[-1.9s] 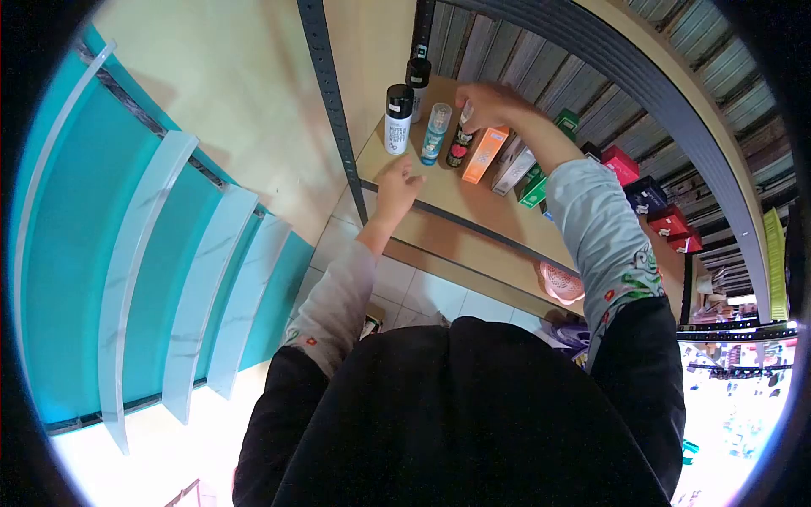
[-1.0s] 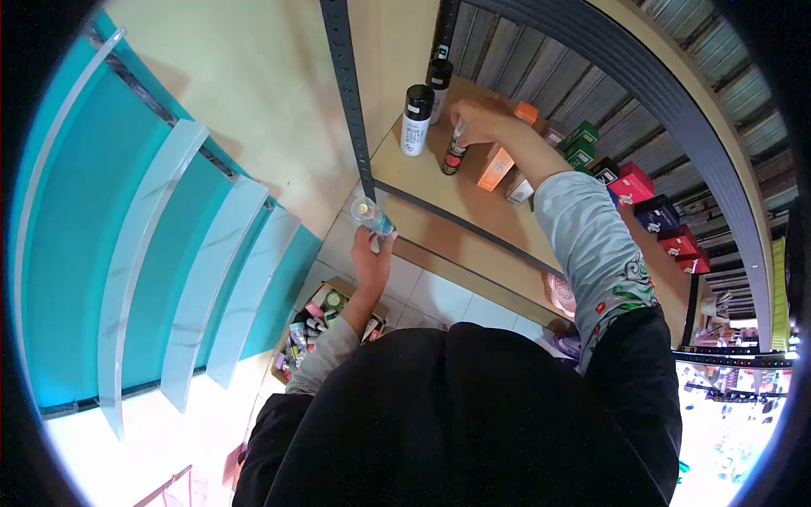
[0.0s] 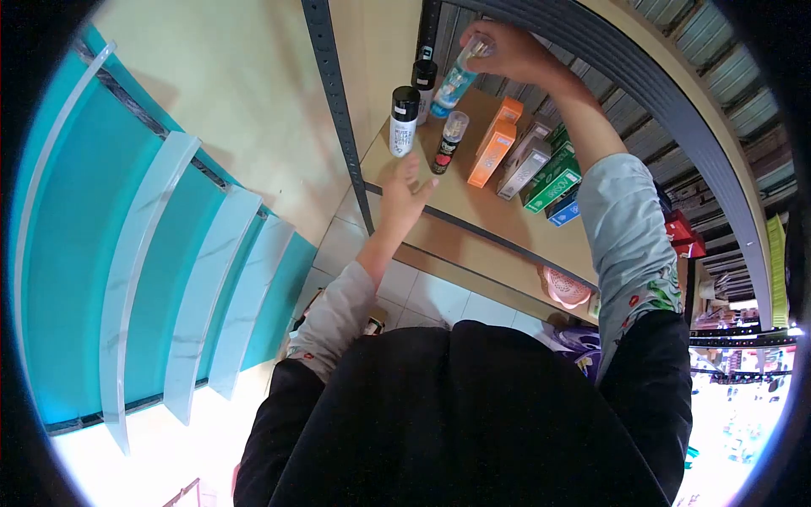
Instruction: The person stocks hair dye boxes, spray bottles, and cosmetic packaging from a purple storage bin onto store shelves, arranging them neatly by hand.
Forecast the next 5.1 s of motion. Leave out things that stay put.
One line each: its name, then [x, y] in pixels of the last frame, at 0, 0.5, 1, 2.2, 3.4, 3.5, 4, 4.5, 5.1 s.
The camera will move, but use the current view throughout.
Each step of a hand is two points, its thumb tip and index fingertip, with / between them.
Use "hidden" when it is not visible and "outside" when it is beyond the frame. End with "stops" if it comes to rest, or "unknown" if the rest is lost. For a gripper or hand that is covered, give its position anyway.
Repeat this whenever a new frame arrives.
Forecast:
blue spray bottle with clear cap: [459, 77] [455, 99] [455, 99] hidden hidden hidden hidden hidden hidden
pink-capped spray can: hidden hidden hidden hidden [557, 406] [554, 404] [585, 413] [564, 397] [567, 395]
left hand: [433, 183]/[414, 155] [446, 169]/[433, 158] [442, 165]/[430, 153] [456, 296]/[453, 266] [545, 391]/[561, 376] [547, 390]/[562, 375] [575, 409]/[591, 396] [560, 403]/[568, 394] [565, 402]/[570, 392]
right hand: [470, 65]/[467, 44] [456, 103]/[454, 87] [459, 106]/[453, 89] [538, 344]/[537, 340] [562, 414]/[564, 416] [554, 413]/[557, 414] [582, 419]/[588, 414] [584, 402]/[588, 403] [575, 408]/[575, 412]

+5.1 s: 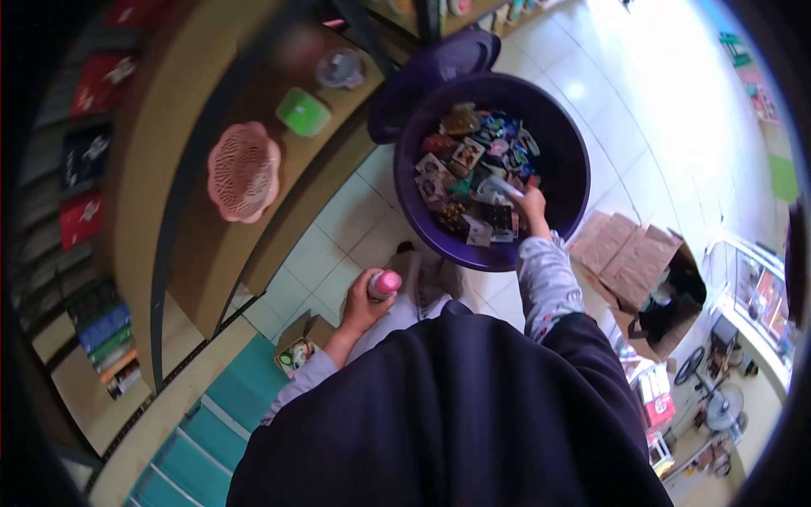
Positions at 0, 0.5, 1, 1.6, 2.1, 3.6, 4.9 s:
pink-capped spray can: [383, 285] [278, 391] [212, 403] [185, 401] [176, 399] [96, 289] [99, 292]
slim white spray can: [507, 189] [433, 215] [99, 319] [103, 305] [106, 293] [102, 313] [102, 313]
left hand: [394, 295]/[382, 274] [303, 388]/[280, 368] [228, 399]/[213, 389] [196, 396]/[186, 389] [187, 394]/[178, 384] [161, 377]/[147, 364] [314, 315]/[291, 283]
right hand: [510, 192]/[521, 190] [438, 223]/[444, 176] [98, 341]/[81, 312] [111, 322]/[96, 301] [125, 310]/[114, 288] [117, 299]/[105, 273] [477, 268]/[482, 260]

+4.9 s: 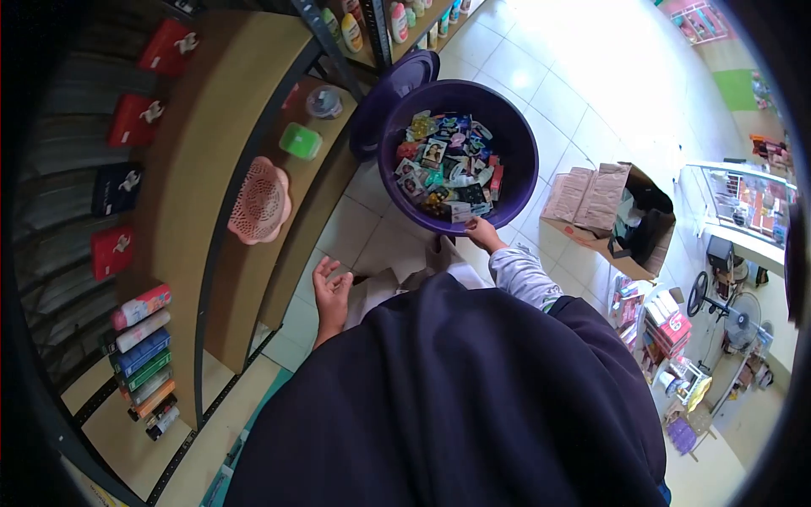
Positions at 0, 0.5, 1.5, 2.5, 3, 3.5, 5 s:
Miranda hair dye box with brown base: [411, 185] [411, 185] [410, 182] [418, 167] [341, 264] hidden hidden
Miranda hair dye box with rose-brown base: [408, 170] [408, 170] [409, 167] [401, 152] [287, 276] [224, 432] [223, 478]
left hand: [349, 274]/[326, 257] [388, 255]/[367, 241] [397, 246]/[380, 233] [388, 221]/[374, 209] [276, 299]/[272, 274] [237, 454]/[212, 445] [224, 483]/[220, 484]
right hand: [464, 231]/[467, 225] [481, 171]/[482, 170] [419, 187]/[436, 164] [420, 169]/[413, 164] [350, 249]/[332, 230] unknown

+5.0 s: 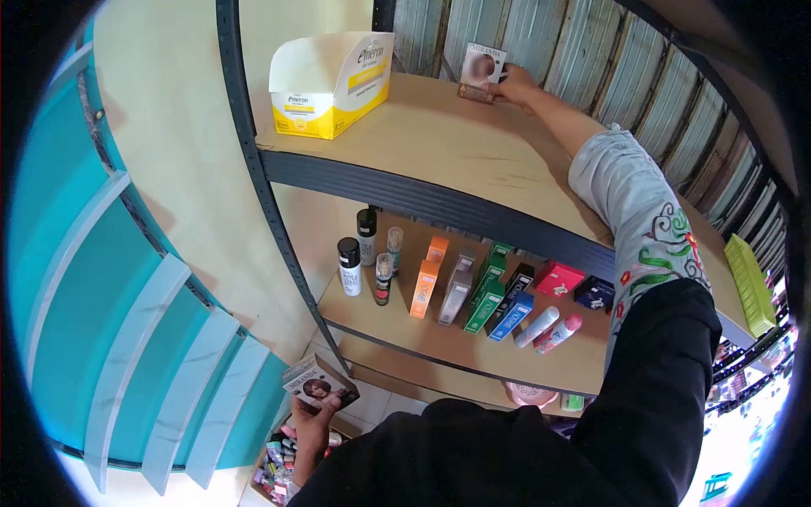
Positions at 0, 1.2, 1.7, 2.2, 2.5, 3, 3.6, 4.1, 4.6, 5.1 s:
Miranda hair dye box with brown base: [480, 74] [468, 69] [468, 69] [468, 69] [468, 69] [468, 69] [468, 69] [468, 69] [469, 55] [467, 66]
Miranda hair dye box with rose-brown base: [319, 385] [320, 384] [361, 326] [477, 70] [461, 72] [443, 71] stops
left hand: [335, 400]/[311, 381] [338, 400]/[311, 376] [397, 387]/[336, 303] [331, 375]/[286, 328] [297, 379]/[260, 343] [301, 372]/[265, 337] unknown
right hand: [480, 87]/[488, 76] [481, 94]/[495, 83] [425, 393]/[397, 311] [478, 83]/[492, 70] [462, 88]/[472, 75] [444, 84]/[454, 67] [442, 89]/[456, 70] [498, 84]/[507, 70] [455, 83]/[467, 78] [454, 85]/[460, 78]

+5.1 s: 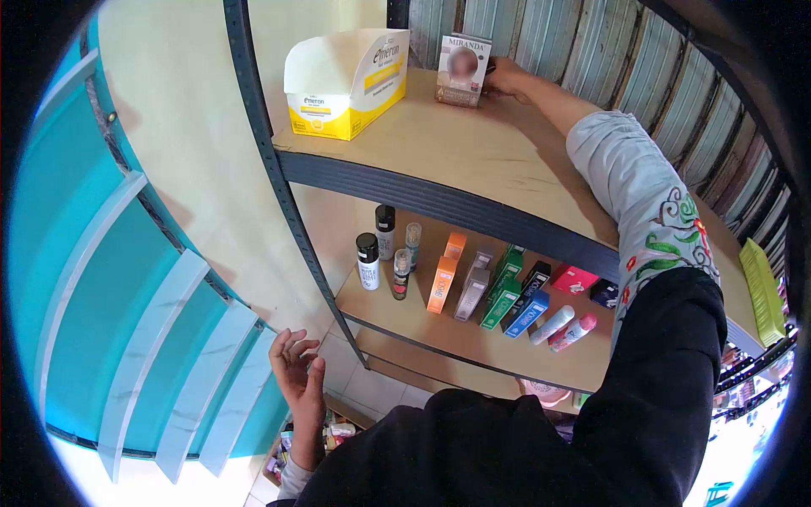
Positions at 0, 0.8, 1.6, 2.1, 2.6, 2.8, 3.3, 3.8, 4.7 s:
black and white Miranda hair dye box: hidden hidden [572, 469] [572, 469] [572, 469] [571, 468] [580, 473] [574, 474] [592, 475]

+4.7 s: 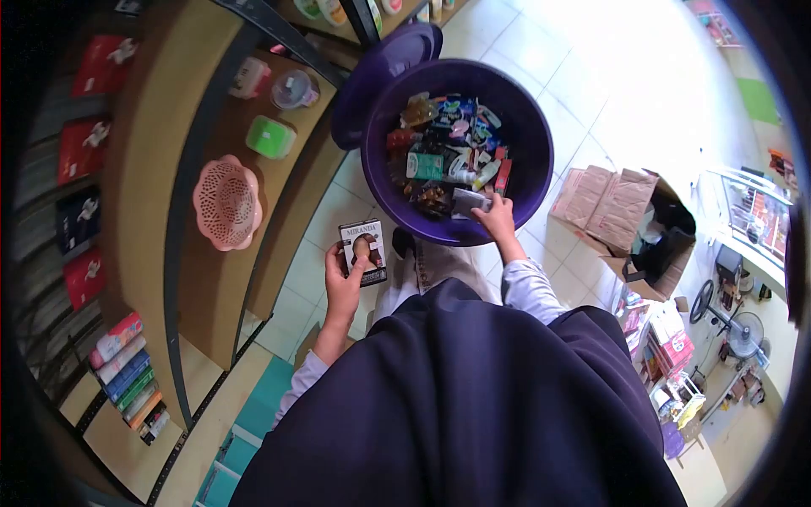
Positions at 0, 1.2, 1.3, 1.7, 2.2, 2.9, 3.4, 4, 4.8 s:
black and white Miranda hair dye box: [364, 252] outside outside hidden hidden hidden hidden hidden hidden
red Sasha hair dye box: [477, 200] [477, 200] [477, 200] [477, 200] [477, 200] [477, 200] [477, 200] [477, 200] [418, 191]
left hand: [363, 256]/[345, 241] outside outside unknown

